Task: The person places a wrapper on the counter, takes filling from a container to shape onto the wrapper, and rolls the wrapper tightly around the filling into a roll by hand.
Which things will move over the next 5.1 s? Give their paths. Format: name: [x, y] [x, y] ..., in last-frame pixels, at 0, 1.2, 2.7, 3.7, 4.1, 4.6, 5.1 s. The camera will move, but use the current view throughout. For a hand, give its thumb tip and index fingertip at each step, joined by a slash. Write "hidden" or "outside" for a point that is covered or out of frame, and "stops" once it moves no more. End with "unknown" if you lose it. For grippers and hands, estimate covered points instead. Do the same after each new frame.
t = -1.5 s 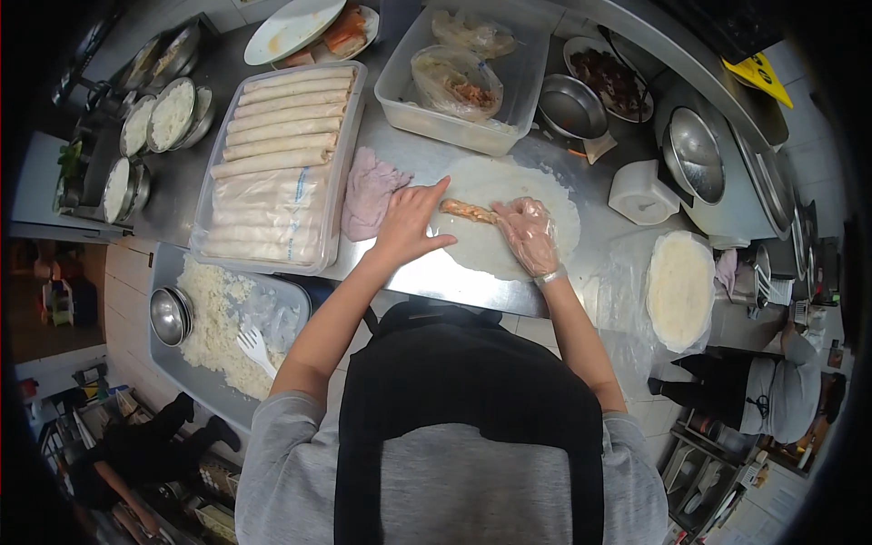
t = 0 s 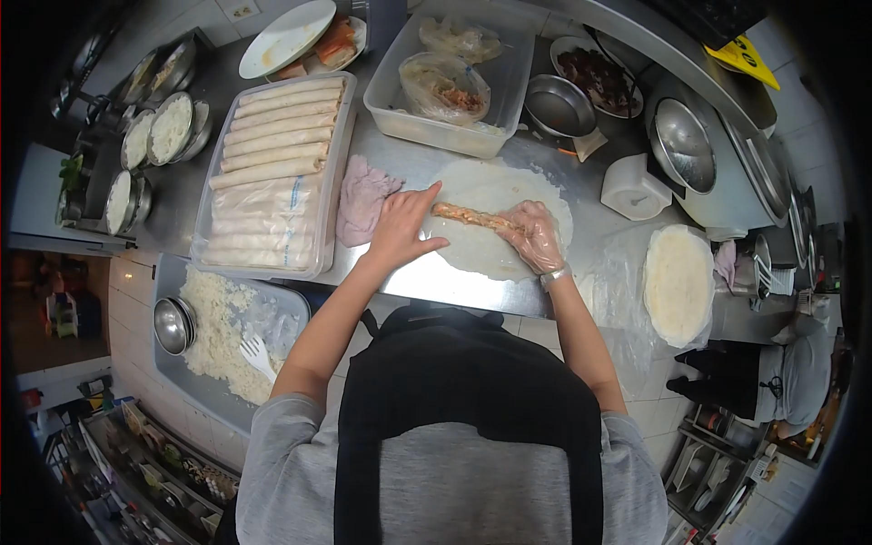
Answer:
strip of orange meat filling: [480, 218] [482, 219] [491, 220] [495, 222] stops
right hand: [499, 234]/[501, 210] [507, 234]/[509, 209] [532, 234]/[536, 210] [537, 235]/[540, 209] [537, 236]/[540, 213] [546, 239]/[552, 211] [547, 247]/[556, 214]

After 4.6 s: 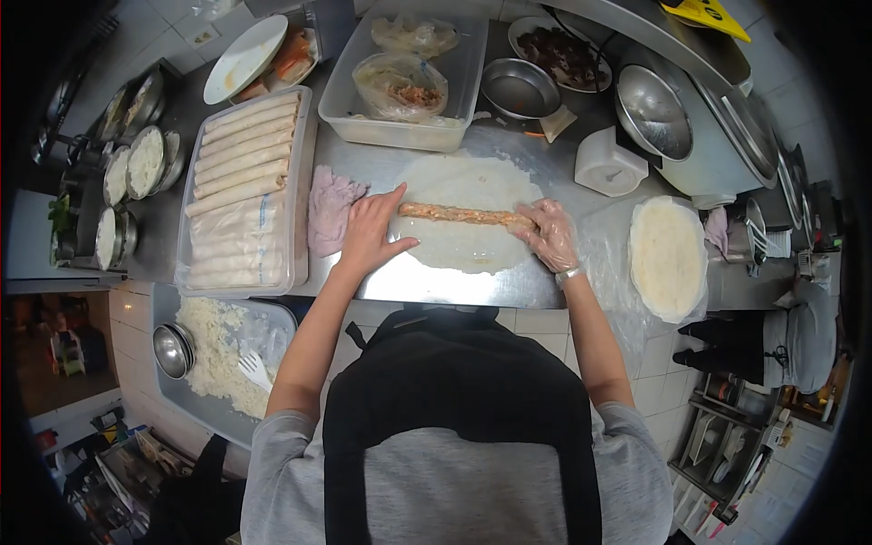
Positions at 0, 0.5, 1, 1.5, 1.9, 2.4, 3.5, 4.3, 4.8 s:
thin round spring roll wrapper: [466, 214] [467, 213] [462, 212] [461, 211] [463, 212] [463, 212] [463, 212] [467, 206] [465, 184]
left hand: [414, 241]/[403, 183] [412, 240]/[400, 181] [412, 240]/[395, 180] [407, 234]/[387, 176] [407, 234]/[386, 173] [406, 234]/[387, 173] [404, 227]/[389, 176] [452, 240]/[453, 237] [454, 211]/[465, 185]
right hand: [518, 227]/[521, 197] [521, 234]/[526, 199] [459, 221]/[459, 198] [407, 218]/[403, 192] [447, 217]/[446, 202] [497, 221]/[498, 204] [514, 226]/[514, 198] [523, 235]/[534, 196] [525, 184]/[533, 184]

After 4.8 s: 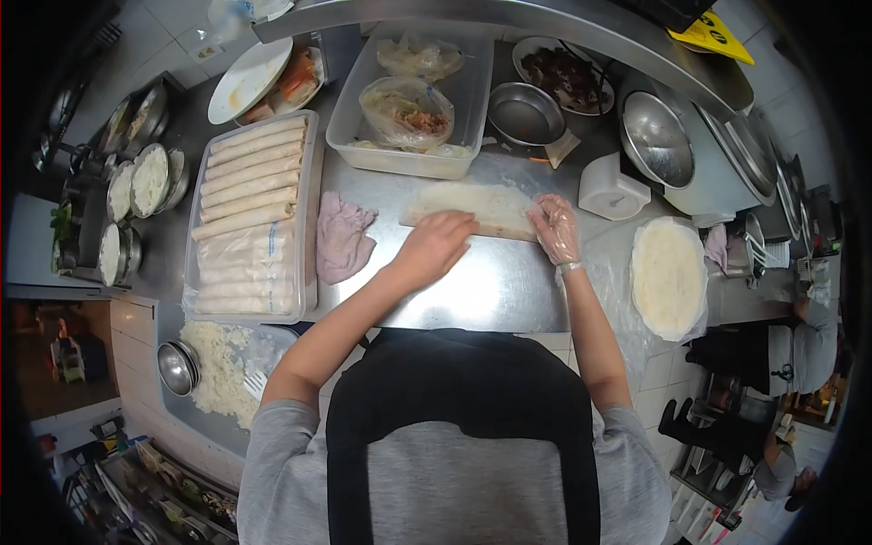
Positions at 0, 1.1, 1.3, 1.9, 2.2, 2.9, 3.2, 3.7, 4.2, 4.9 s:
thin round spring roll wrapper: [471, 213] [463, 217] [461, 221] [452, 223] [461, 221] [468, 222] [472, 224] [479, 220] stops
left hand: [462, 242]/[473, 216] [463, 246]/[460, 224] [455, 245]/[450, 223] [433, 250]/[430, 233] [450, 247]/[444, 230] [479, 248]/[473, 230] [487, 251]/[482, 233] [513, 251]/[509, 230] [514, 251]/[512, 232] [514, 252]/[516, 234]
right hand: [530, 212]/[538, 212] [466, 199]/[469, 196] [448, 198]/[443, 194] [446, 197]/[445, 197] [447, 197]/[446, 199] [457, 201]/[450, 198] [469, 199]/[463, 198] [497, 195]/[489, 190] [629, 370]/[629, 359] [605, 435]/[605, 426]

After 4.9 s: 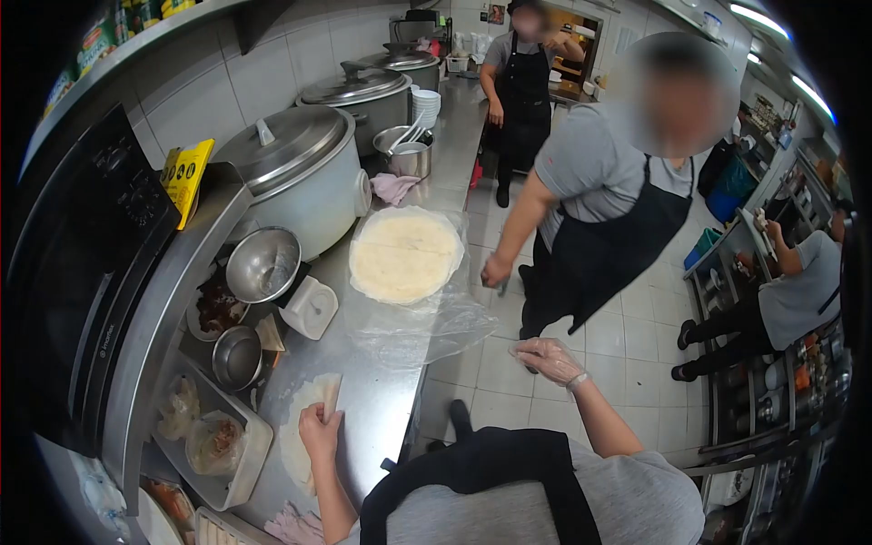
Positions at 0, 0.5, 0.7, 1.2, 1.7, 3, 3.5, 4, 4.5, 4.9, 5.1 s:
left hand: [338, 411]/[323, 405] [356, 364]/[342, 350] [401, 334]/[391, 318] [410, 352]/[400, 340] [449, 329]/[440, 316] [335, 440]/[320, 439] [340, 399]/[316, 398] [341, 400]/[324, 400] [340, 396]/[324, 395] [347, 385]/[334, 385] [346, 386]/[337, 388]
right hand: [521, 353]/[516, 348] [544, 338]/[538, 332] [566, 335]/[562, 329] [574, 324]/[569, 318] [600, 311]/[596, 305] [291, 394]/[289, 393] [290, 416]/[294, 407] [289, 418]/[293, 409] [295, 413]/[298, 407] stops

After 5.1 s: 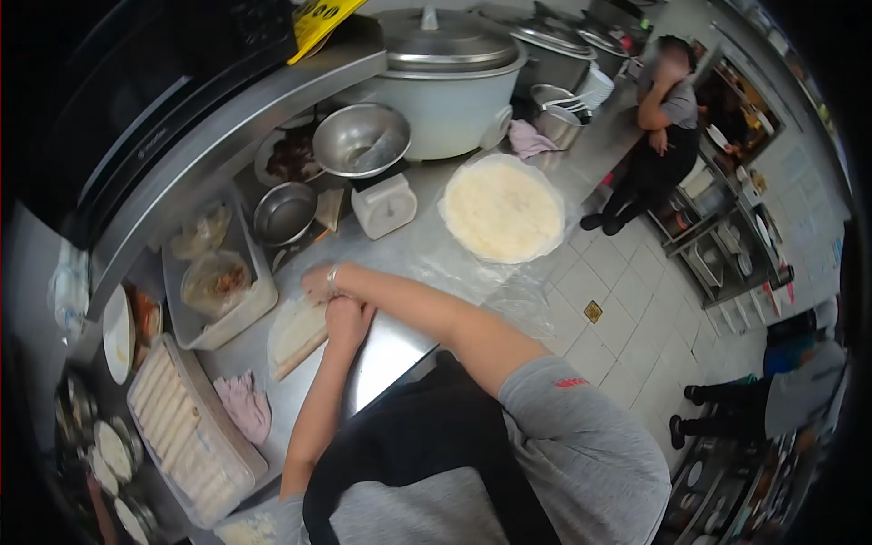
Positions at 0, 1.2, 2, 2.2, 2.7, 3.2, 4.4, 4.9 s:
thin round spring roll wrapper: [309, 324] [341, 336] [341, 336] [341, 336] [341, 336] [308, 320] [303, 319] [297, 321]
left hand: [374, 300]/[364, 296] [450, 280]/[430, 239] [659, 123]/[640, 72] [587, 166]/[575, 120] [455, 319]/[447, 276] [299, 355]/[289, 343] [306, 313]/[301, 310] [317, 334]/[312, 331]
right hand: [313, 298]/[318, 292] [453, 312]/[464, 277] [738, 541]/outside [656, 542]/[663, 543] [602, 312]/[607, 303] [364, 297]/[361, 289] [301, 277]/[302, 274] [312, 309]/[309, 302]

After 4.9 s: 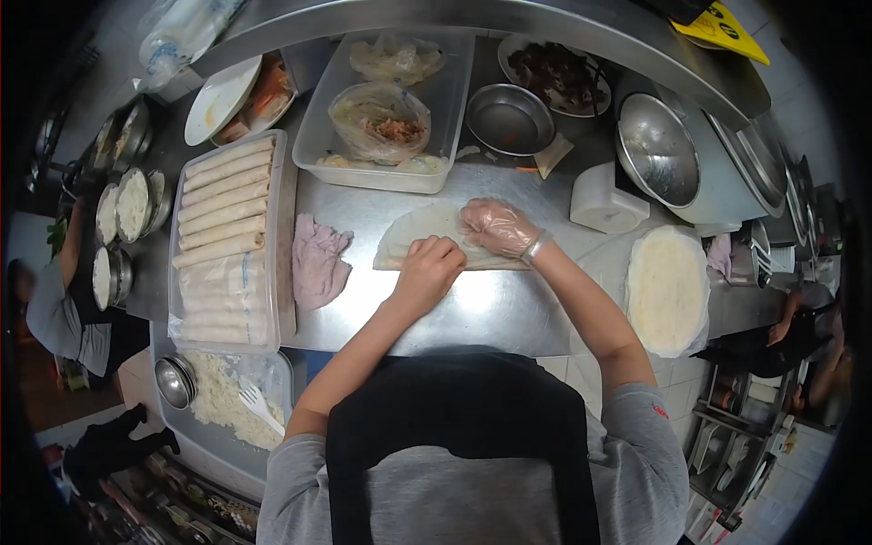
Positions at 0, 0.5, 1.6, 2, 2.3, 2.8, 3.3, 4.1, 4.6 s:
thin round spring roll wrapper: [455, 240] [442, 248] [445, 252] [457, 247] [462, 248] [464, 247] [464, 248] [452, 258] [453, 256]
left hand: [460, 265]/[459, 260] [386, 257]/[382, 242] [431, 274]/[423, 258] [448, 275]/[440, 257] [467, 274]/[460, 258] [498, 273]/[491, 256] [533, 275]/[524, 254] [436, 284]/[426, 266] [405, 284]/[400, 272]
right hand: [471, 234]/[473, 225] [418, 118]/[436, 111] [419, 216]/[426, 213] [460, 210]/[466, 206] [457, 211]/[463, 206] [457, 210]/[460, 206] [456, 209]/[460, 203] [472, 284]/[476, 261] [513, 274]/[522, 256]

